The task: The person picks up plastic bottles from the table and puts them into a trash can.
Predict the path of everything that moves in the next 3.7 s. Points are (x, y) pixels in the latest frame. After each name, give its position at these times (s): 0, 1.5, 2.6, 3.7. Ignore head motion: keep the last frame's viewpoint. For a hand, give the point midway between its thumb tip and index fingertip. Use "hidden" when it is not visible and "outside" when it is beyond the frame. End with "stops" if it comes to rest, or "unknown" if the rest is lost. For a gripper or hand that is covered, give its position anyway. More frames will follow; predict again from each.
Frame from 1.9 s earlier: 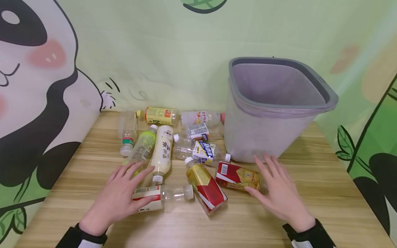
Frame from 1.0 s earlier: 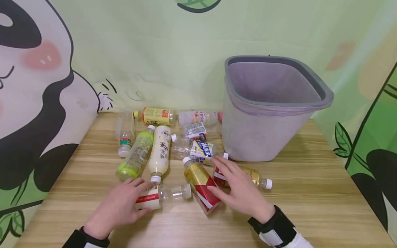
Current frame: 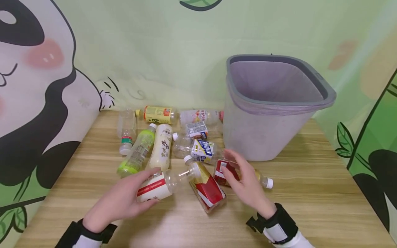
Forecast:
clear bottle with white and red label: (165, 185) (203, 158) (217, 134) (258, 64)
left hand: (161, 180) (193, 155) (188, 146) (189, 146)
right hand: (219, 157) (207, 152) (218, 138) (257, 62)

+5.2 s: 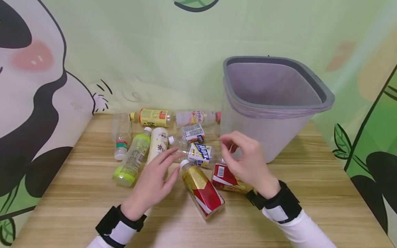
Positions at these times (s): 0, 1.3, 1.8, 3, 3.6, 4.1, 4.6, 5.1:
gold and red labeled bottle: (202, 190) (197, 188) (200, 197) (208, 193) (215, 160) (215, 124) (244, 67) (256, 61)
left hand: (181, 158) (181, 167) (181, 169) (178, 169) (180, 163) (183, 155) stops
right hand: (217, 142) (192, 183) (196, 192) (205, 188) (213, 159) (216, 129) (241, 74) (254, 62)

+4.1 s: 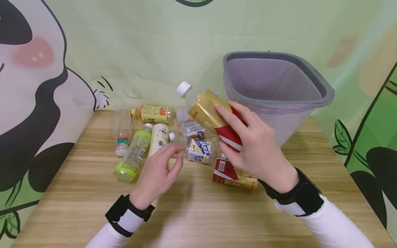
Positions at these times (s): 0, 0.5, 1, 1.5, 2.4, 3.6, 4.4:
gold and red labeled bottle: (215, 119) (243, 62) (255, 57) (242, 93) hidden hidden hidden
left hand: (183, 150) (185, 150) (185, 151) (186, 152) (180, 152) (163, 142) (138, 115)
right hand: (216, 125) (240, 69) (254, 57) (251, 63) (235, 115) (189, 147) (172, 148)

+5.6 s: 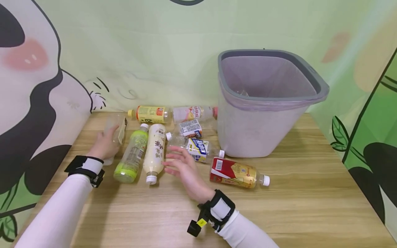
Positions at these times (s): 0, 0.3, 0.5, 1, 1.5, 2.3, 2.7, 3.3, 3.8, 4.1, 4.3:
clear tea bottle with green neck band: (114, 134) (111, 138) (108, 132) (146, 132) (184, 149) (199, 156) (201, 155) (205, 140) (213, 106) (230, 63) (248, 47)
left hand: (123, 134) (118, 137) (114, 133) (146, 134) (178, 152) (189, 159) (182, 153) (180, 148) (183, 146) stops
right hand: (170, 152) (173, 152) (176, 151) (191, 146) (199, 141) (199, 144) (200, 145) (202, 137) (211, 104) (235, 66) (250, 50)

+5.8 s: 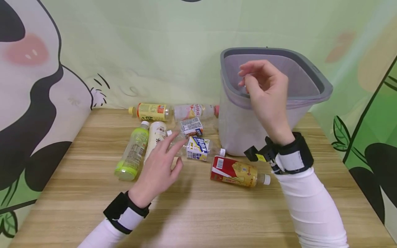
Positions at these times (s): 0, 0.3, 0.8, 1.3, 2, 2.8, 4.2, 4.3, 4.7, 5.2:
lime green labeled bottle: (133, 152) (133, 152) (133, 152) (133, 152) (136, 150) (128, 143) (174, 147) (178, 148) (190, 149) (193, 149)
left hand: (182, 147) (176, 148) (163, 147) (147, 141) (145, 137) (130, 142) (172, 138) (176, 140) (182, 143) (181, 143)
right hand: (240, 76) (222, 108) (190, 138) (181, 147) (175, 151) (174, 155) (191, 143) stops

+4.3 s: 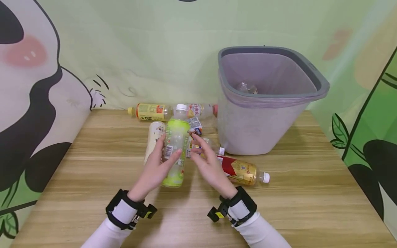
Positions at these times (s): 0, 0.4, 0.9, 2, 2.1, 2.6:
lime green labeled bottle: (176, 147) (187, 147) (189, 148) (203, 102) (208, 90) (252, 43)
right hand: (190, 141) (192, 138) (192, 141) (205, 100) (211, 88) (257, 46)

